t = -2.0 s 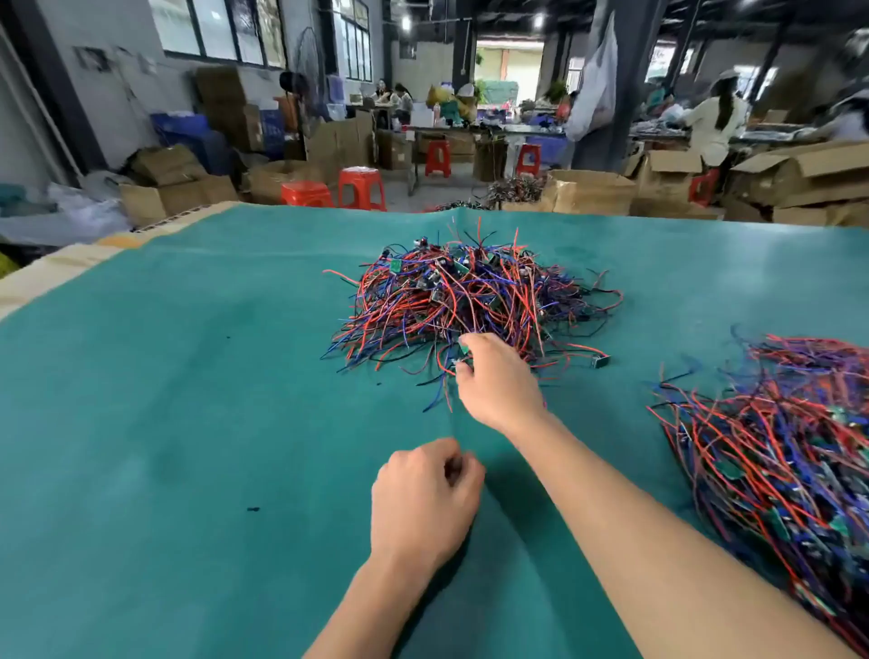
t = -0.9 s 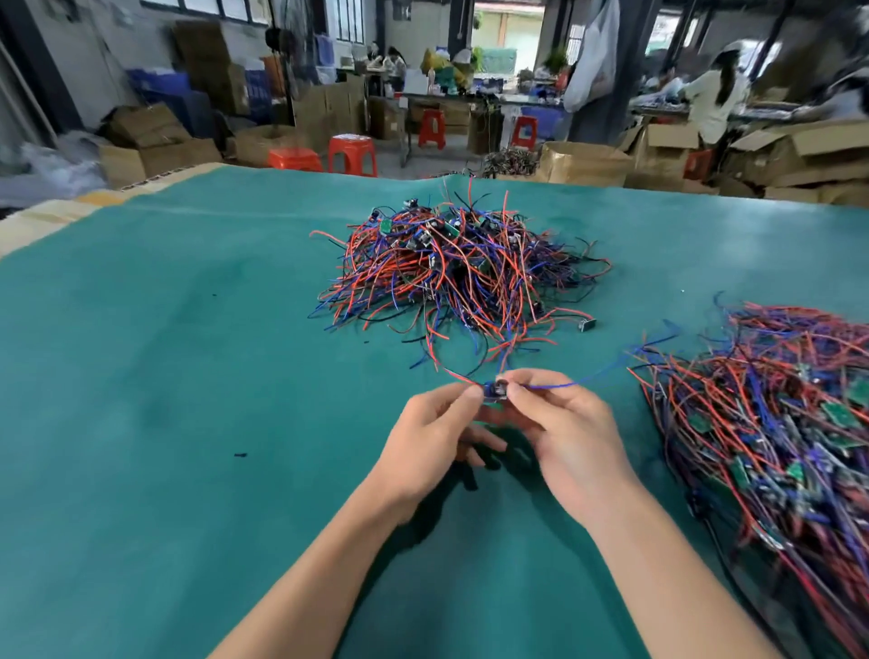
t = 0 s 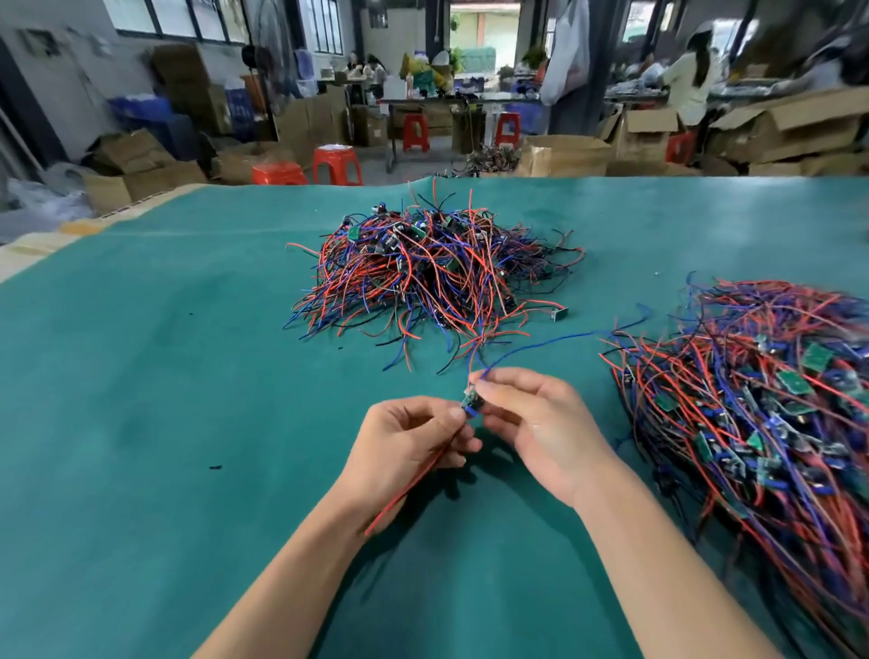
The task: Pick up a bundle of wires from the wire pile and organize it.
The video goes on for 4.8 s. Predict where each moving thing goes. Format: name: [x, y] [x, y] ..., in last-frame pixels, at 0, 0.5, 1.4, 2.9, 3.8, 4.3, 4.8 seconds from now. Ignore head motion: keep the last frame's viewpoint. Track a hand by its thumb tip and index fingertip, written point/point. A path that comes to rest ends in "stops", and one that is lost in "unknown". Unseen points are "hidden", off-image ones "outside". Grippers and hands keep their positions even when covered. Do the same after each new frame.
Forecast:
small circuit board with red, black and blue wires: [470, 404] [489, 418] [485, 378] hidden hidden hidden hidden
small circuit board with blue and red wires: [472, 387] [472, 387] hidden [448, 394] [453, 410] [471, 432] [443, 413]
left hand: [466, 414]/[470, 426] [480, 429]/[481, 450] [470, 418]/[479, 437] [429, 388]/[447, 401] [449, 398]/[449, 400] [468, 432]/[471, 444] [446, 401]/[453, 413]
right hand: [480, 393]/[471, 383] [498, 375]/[498, 388] [465, 382]/[472, 390] [446, 400]/[430, 388] [441, 408]/[442, 390] [515, 370]/[517, 381] [479, 383]/[475, 386]

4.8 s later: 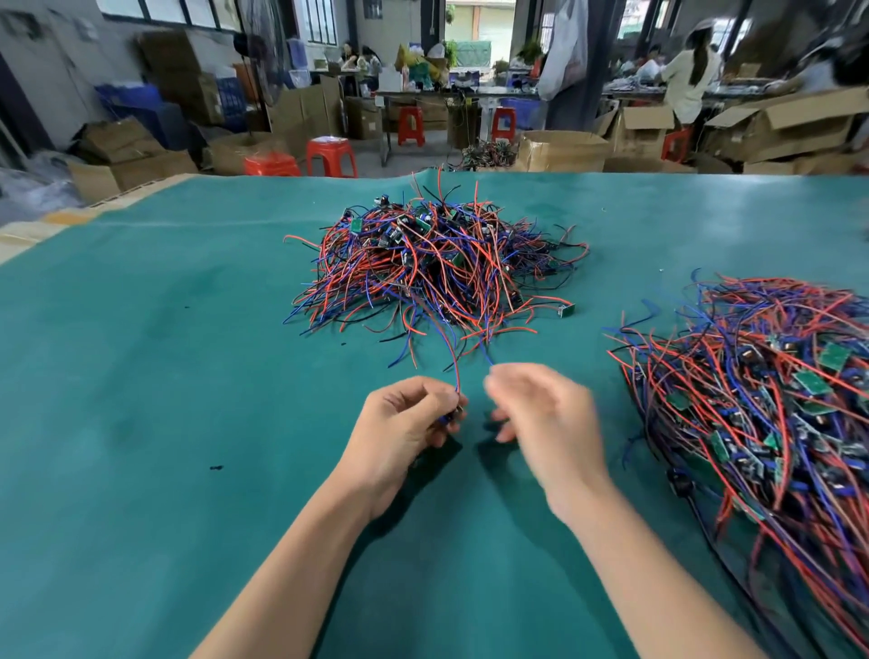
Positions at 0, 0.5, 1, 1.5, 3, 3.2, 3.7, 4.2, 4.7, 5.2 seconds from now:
small circuit board with blue and red wires: [452, 410] [669, 344] hidden hidden hidden hidden hidden hidden hidden hidden
small circuit board with blue wire: hidden [508, 372] [493, 356] [452, 431] hidden hidden hidden hidden hidden hidden
small circuit board with red, black and pink wires: [566, 310] [566, 310] [566, 310] [566, 310] [556, 303] [553, 309] [479, 403] [468, 408] [462, 419] [477, 431]
left hand: [458, 398]/[467, 411] [475, 417]/[482, 427] [454, 417]/[466, 409] [445, 388]/[467, 409] [449, 407]/[463, 405] [448, 409]/[462, 406] [471, 399]/[483, 391] [458, 407]/[459, 405] [467, 401]/[454, 384] [476, 411]/[485, 408]
right hand: [492, 380]/[488, 383] [651, 315]/[640, 325] [491, 363]/[511, 369] [452, 436]/[457, 448] [554, 310]/[557, 306] [548, 314]/[542, 315] [479, 401]/[476, 398] [482, 395]/[485, 391] [479, 419]/[462, 394] [467, 426]/[481, 409]

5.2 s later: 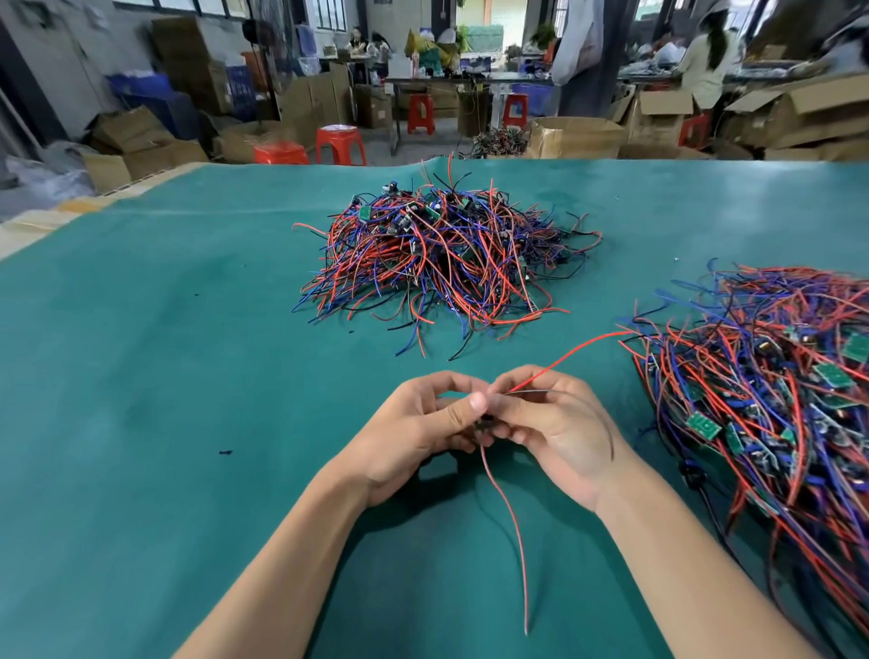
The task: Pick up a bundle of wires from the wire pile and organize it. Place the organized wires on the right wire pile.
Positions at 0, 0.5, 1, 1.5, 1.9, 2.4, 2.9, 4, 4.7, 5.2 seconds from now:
small circuit board with red, black and pink wires: [485, 420] [474, 419] [477, 428] [472, 389] [486, 397] [722, 327] hidden hidden hidden hidden
green circuit board with red and black wires: hidden hidden hidden hidden hidden hidden hidden [459, 304] [482, 377] [450, 370]
left hand: [484, 400]/[493, 398] [479, 404]/[489, 415] [485, 414]/[496, 428] [470, 403]/[475, 388] [488, 411]/[479, 376] [504, 449]/[509, 448] [502, 408]/[491, 416] [461, 396]/[471, 388] [471, 380]/[485, 388] [442, 373]/[464, 364]
right hand: [474, 415]/[488, 398] [490, 384]/[489, 383] [605, 345]/[612, 346] [594, 376]/[620, 356] [476, 406]/[480, 386] [723, 313]/[739, 291] [599, 359]/[617, 336] [436, 311]/[457, 302] [478, 396]/[498, 402] [473, 398]/[501, 427]

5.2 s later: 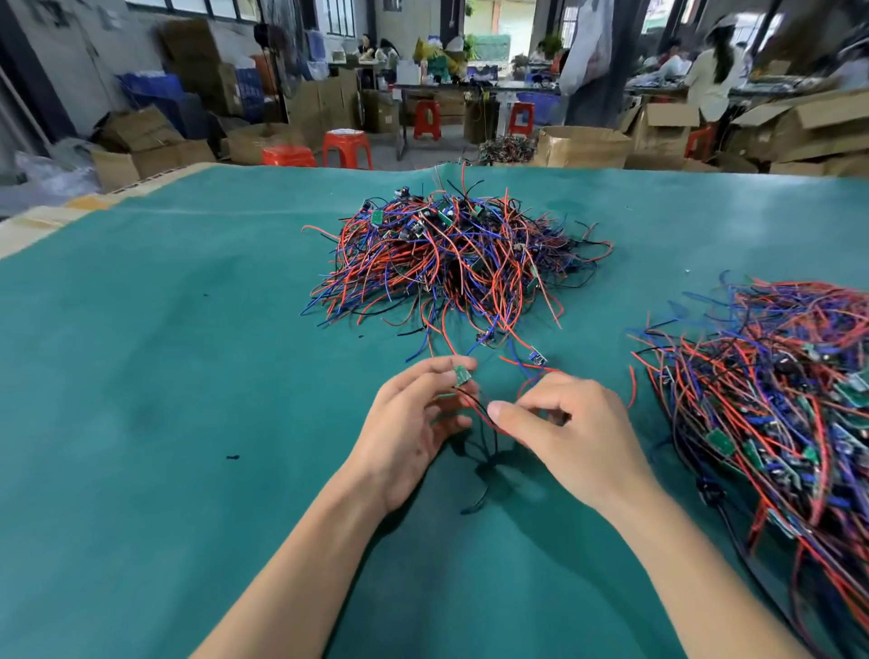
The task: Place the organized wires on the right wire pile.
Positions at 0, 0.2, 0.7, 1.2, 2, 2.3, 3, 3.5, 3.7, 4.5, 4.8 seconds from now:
green circuit board with red and black wires: [464, 378] [481, 388] [506, 398] [515, 409] [554, 382] [632, 349] hidden hidden hidden hidden hidden
small circuit board with red and blue wires: [538, 359] [538, 359] [538, 359] [538, 359] [538, 359] [538, 359] [536, 352] [510, 397] [497, 410] [500, 397] [498, 399]
left hand: [455, 381]/[478, 372] [473, 387]/[494, 385] [496, 412]/[497, 403] [491, 374]/[517, 411] [515, 432]/[525, 451] [516, 441]/[524, 461] [491, 422]/[509, 418] [507, 409]/[518, 427] [519, 437]/[507, 442] [515, 428]/[490, 434] [511, 432]/[513, 442]
right hand: [488, 407]/[516, 438] [484, 408]/[496, 403] [492, 416]/[491, 392] [510, 387]/[523, 410] [554, 342]/[553, 384] [644, 307]/[632, 347] [528, 358]/[525, 349] [517, 405]/[516, 395] [501, 398]/[510, 402] [672, 346]/[661, 361] [482, 400]/[491, 419]

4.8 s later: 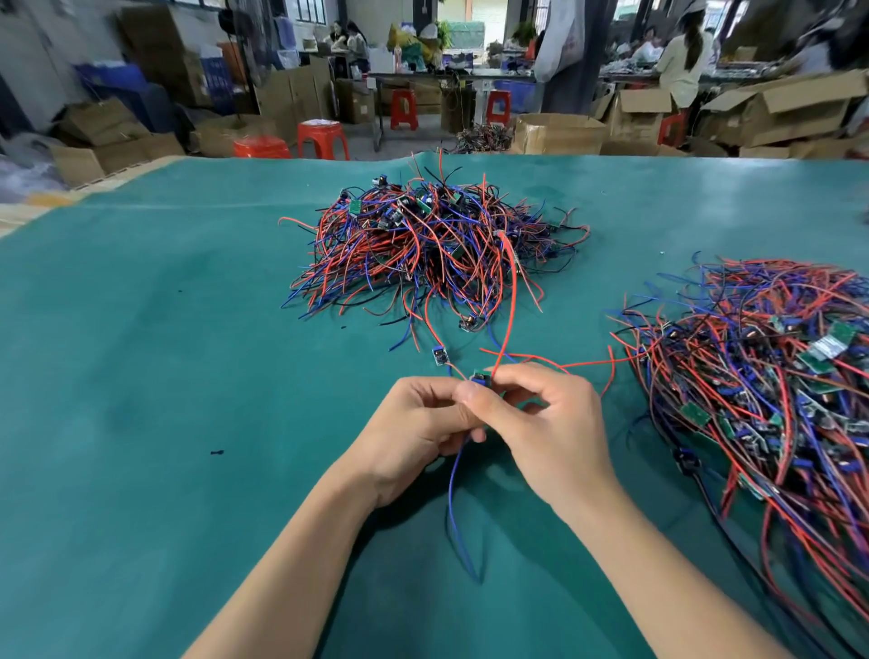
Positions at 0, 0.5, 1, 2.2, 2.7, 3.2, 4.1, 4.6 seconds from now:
small circuit board with red and blue wires: [481, 380] [669, 325] hidden hidden hidden hidden hidden hidden
small circuit board with red, blue, black and pink wires: [440, 356] [440, 356] [436, 354] [473, 407] [477, 389] [468, 368] [664, 366] hidden
left hand: [495, 413]/[496, 422] [504, 430]/[512, 438] [431, 377]/[434, 351] [484, 391]/[490, 419] [483, 392]/[494, 410] [469, 391]/[476, 410] [486, 403]/[496, 424] [473, 395]/[483, 408]
right hand: [465, 383]/[474, 401] [667, 282]/[668, 301] [450, 337]/[462, 330] [495, 355]/[500, 375] [686, 326]/[650, 337] [459, 381]/[468, 375] [638, 321]/[644, 329] [498, 304]/[491, 309]

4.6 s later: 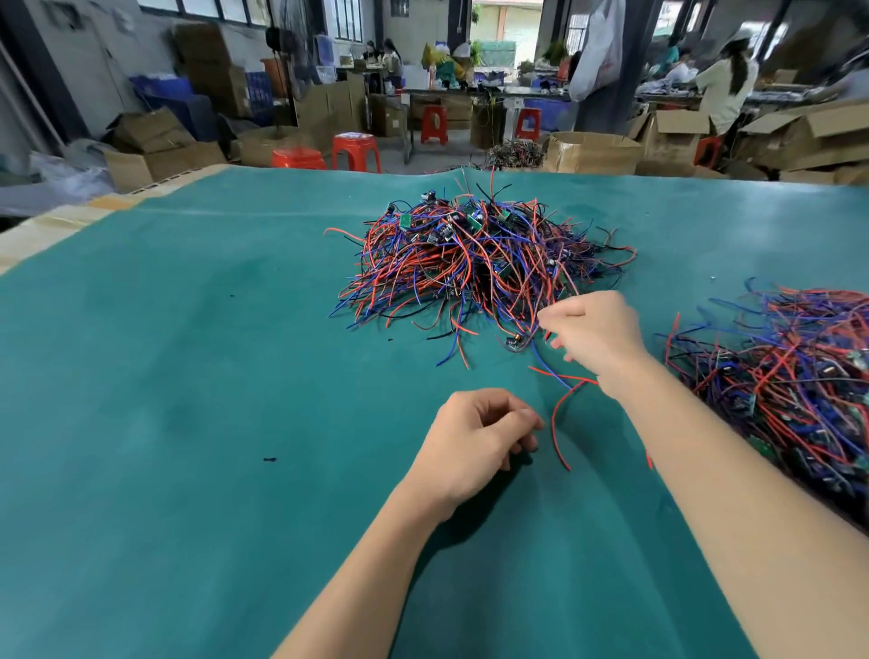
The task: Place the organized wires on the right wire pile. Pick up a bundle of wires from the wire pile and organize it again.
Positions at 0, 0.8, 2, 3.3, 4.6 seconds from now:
small circuit board with red, black and blue wires: [546, 326] [540, 364] [558, 416] [534, 390] hidden
left hand: [529, 418]/[539, 432] [524, 415]/[528, 406] [551, 450]/[557, 426] [532, 405]/[536, 425] [537, 423]/[552, 441]
right hand: [550, 324]/[542, 328] [554, 400]/[549, 395] [565, 401]/[560, 385] [714, 363]/[734, 351] [651, 336]/[663, 332]

